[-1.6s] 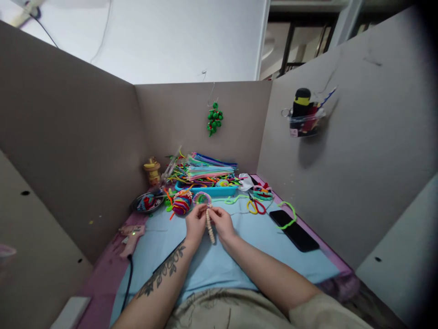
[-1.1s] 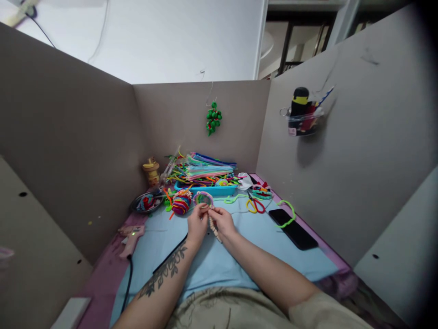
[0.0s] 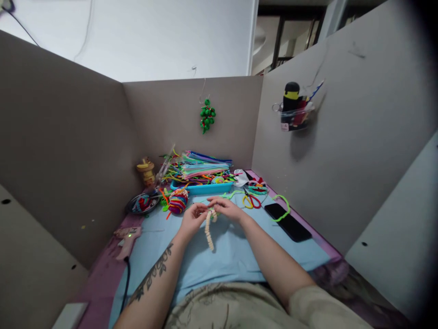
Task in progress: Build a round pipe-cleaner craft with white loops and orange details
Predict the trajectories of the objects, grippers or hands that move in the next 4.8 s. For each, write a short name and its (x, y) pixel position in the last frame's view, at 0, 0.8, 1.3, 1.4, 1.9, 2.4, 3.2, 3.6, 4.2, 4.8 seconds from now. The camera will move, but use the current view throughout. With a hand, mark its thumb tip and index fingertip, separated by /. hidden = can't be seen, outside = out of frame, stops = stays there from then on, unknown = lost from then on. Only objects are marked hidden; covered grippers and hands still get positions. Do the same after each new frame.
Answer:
round pastel pipe-cleaner craft with white looped strip: (211, 217) (214, 219) (214, 211) (211, 210) (198, 200) (200, 197) (201, 198) (202, 198) (201, 199) (197, 197)
left hand: (209, 213)/(207, 208) (212, 219)/(211, 217) (209, 214)/(212, 212) (205, 210)/(208, 208) (196, 204)/(195, 201) (195, 205)/(194, 200) (196, 206)/(195, 198) (196, 206)/(196, 197) (203, 205)/(200, 199) (195, 201)/(194, 198)
right hand: (214, 208)/(211, 207) (215, 215)/(217, 216) (213, 207)/(212, 202) (214, 202)/(214, 197) (200, 218)/(200, 208) (208, 206)/(207, 203) (212, 203)/(210, 201) (212, 202)/(212, 199) (207, 204)/(208, 203) (209, 203)/(207, 202)

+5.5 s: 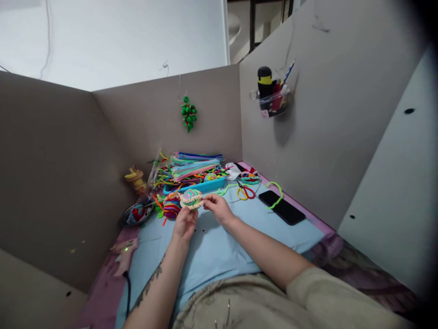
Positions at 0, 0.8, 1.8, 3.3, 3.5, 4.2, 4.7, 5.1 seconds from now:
left hand: (189, 206)/(187, 200) (189, 208)/(187, 207) (192, 209)/(191, 198) (196, 208)/(194, 200) (194, 206)/(195, 202) (198, 207)/(194, 201) (203, 210)/(197, 202) (202, 210)/(196, 202)

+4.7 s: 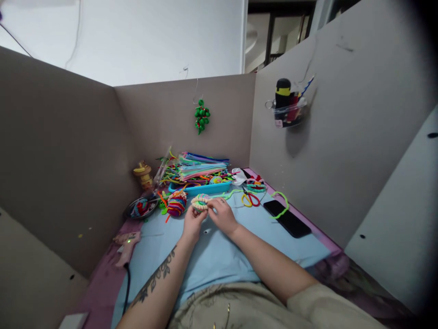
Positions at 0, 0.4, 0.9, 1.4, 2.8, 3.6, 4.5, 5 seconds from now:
left hand: (208, 211)/(203, 202) (207, 211)/(202, 202) (209, 211)/(203, 202) (206, 210)/(201, 202) (208, 211)/(203, 203) (207, 211)/(203, 203) (199, 207)/(197, 201) (198, 205)/(198, 202)

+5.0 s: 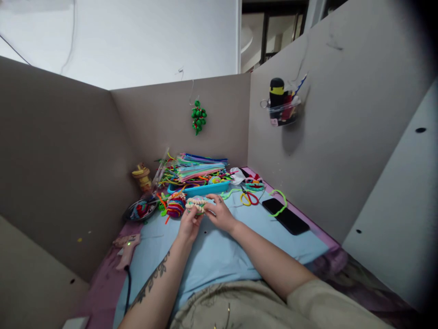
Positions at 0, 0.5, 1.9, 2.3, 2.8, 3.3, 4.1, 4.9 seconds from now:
round pastel pipe-cleaner craft with white looped strip: (196, 204) (197, 203) (197, 203) (199, 203) (200, 203) (200, 203) (178, 197) (176, 195)
left hand: (196, 206)/(196, 203) (196, 205)/(197, 202) (195, 207)/(195, 203) (198, 208)/(199, 204) (200, 209)/(200, 204) (201, 209)/(200, 204) (177, 205)/(175, 201) (176, 205)/(173, 199)
right hand: (207, 211)/(203, 210) (208, 210)/(206, 203) (207, 208)/(208, 207) (208, 206)/(210, 205) (208, 205)/(212, 204) (207, 206)/(211, 203) (195, 231)/(193, 226) (196, 232)/(196, 229)

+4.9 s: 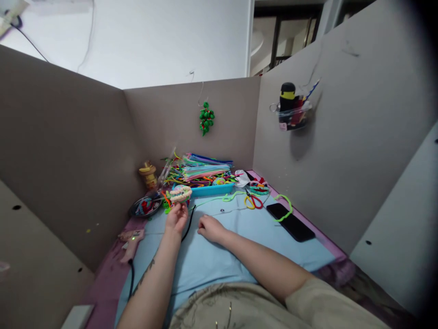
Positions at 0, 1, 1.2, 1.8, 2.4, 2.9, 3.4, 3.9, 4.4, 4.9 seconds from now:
round pastel pipe-cleaner craft with white looped strip: (181, 194) (200, 200) (204, 201) (207, 203) (207, 203) (203, 202) (203, 202) (201, 201) (202, 201) (207, 206)
left hand: (181, 203)/(178, 197) (201, 208)/(198, 205) (204, 210)/(202, 209) (207, 211)/(206, 211) (209, 210)/(205, 209) (205, 209)/(202, 208) (205, 209)/(201, 207) (203, 208)/(199, 206) (202, 208)/(200, 203) (207, 217)/(205, 208)
right hand: (199, 232)/(199, 228) (209, 207)/(210, 207) (211, 206)/(211, 206) (213, 206)/(213, 205) (214, 202)/(217, 199) (210, 209)/(205, 203) (208, 212)/(204, 203) (211, 208)/(208, 200) (209, 211)/(212, 202) (214, 213)/(214, 202)

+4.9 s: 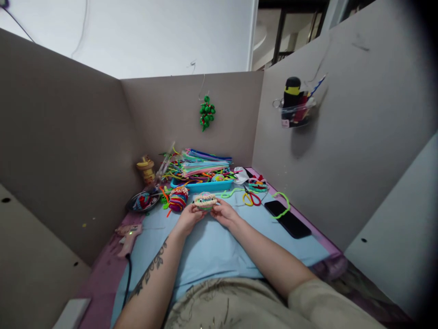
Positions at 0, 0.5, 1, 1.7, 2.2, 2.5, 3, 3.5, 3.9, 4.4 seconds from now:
round pastel pipe-cleaner craft with white looped strip: (205, 202) (203, 207) (204, 211) stops
left hand: (205, 213)/(203, 204) (199, 208)/(194, 200) (202, 210)/(197, 205) (201, 214)/(197, 206) (201, 212)/(199, 207) (198, 211)/(198, 207) (196, 211)/(196, 211) stops
right hand: (212, 209)/(213, 199) (210, 215)/(210, 204) (213, 214)/(208, 209) (214, 211)/(207, 200) (217, 210)/(210, 202) (214, 209)/(209, 204) (214, 207)/(213, 207) (211, 209)/(211, 211) (212, 210)/(211, 211) (214, 207)/(214, 208)

